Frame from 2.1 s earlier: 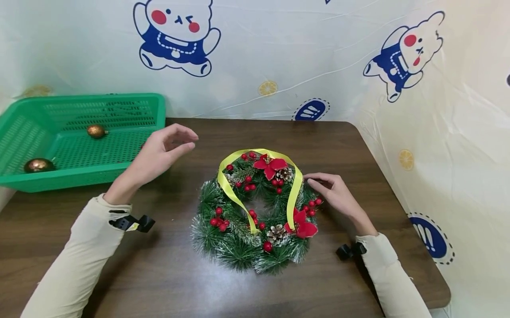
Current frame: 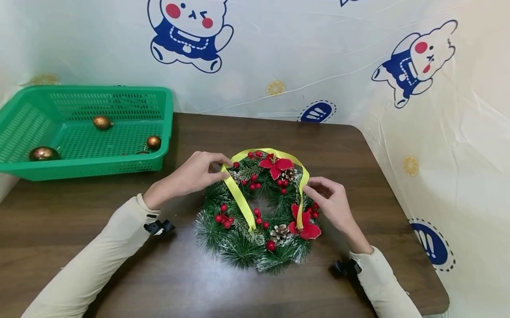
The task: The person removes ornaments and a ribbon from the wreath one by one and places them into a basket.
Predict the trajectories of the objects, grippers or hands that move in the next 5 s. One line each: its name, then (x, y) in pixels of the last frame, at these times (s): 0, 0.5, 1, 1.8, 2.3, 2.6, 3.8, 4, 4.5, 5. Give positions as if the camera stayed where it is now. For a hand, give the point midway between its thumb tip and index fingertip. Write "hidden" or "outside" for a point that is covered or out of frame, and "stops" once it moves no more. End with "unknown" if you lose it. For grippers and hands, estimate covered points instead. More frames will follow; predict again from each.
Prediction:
yellow satin ribbon: (260, 150) (259, 148) (257, 147) (260, 152) (252, 138) (243, 130) (154, 106) (145, 106) (115, 110) (88, 117)
left hand: (224, 171) (226, 165) (226, 164) (211, 149) (187, 126) (166, 119) (59, 73) (51, 73) (30, 78) (15, 86)
right hand: (297, 187) (292, 190) (302, 180) (321, 159) (329, 133) (323, 121) (236, 106) (222, 103) (190, 95) (160, 102)

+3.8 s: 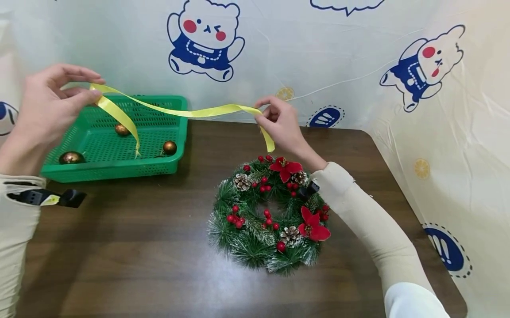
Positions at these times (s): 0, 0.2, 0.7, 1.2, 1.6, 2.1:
yellow satin ribbon: (172, 112) (164, 113) (137, 117) (113, 123) (102, 131) (113, 144)
left hand: (92, 85) (86, 84) (68, 89) (54, 96) (46, 107) (62, 121)
right hand: (247, 111) (235, 109) (205, 102) (177, 109) (159, 115) (154, 124)

